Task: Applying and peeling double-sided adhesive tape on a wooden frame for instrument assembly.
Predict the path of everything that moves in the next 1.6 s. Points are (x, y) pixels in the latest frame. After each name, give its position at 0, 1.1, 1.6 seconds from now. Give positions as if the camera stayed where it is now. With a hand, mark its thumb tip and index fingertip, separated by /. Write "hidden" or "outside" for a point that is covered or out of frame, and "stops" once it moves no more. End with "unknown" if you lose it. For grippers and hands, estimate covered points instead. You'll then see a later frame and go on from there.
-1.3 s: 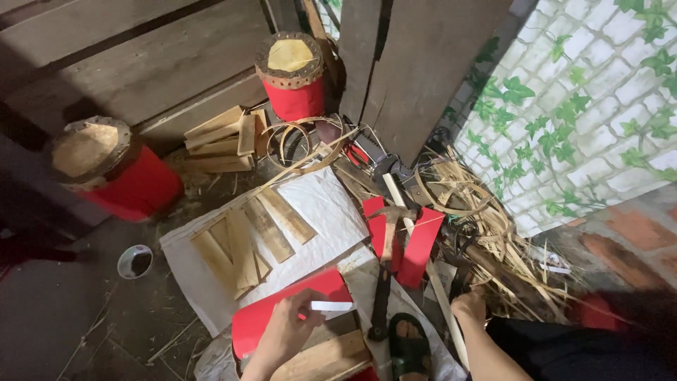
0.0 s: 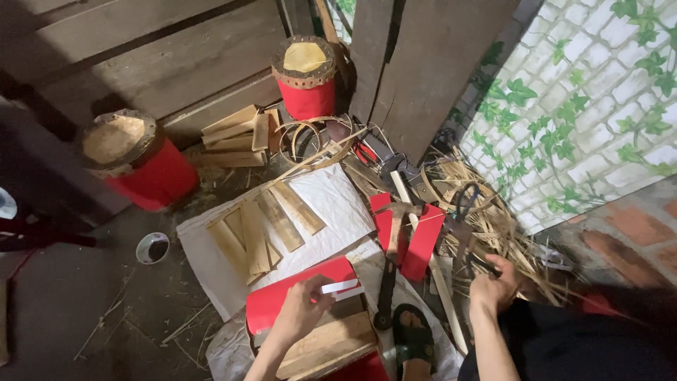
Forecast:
large black scissors: (468, 233) (476, 239) (277, 333)
white tape backing strip: (338, 286) (347, 297) (347, 297)
left hand: (330, 297)/(335, 285) (344, 320)/(354, 298) outside/(298, 249)
right hand: (486, 280)/(488, 259) (493, 249)/(490, 266) (377, 284)/(374, 260)

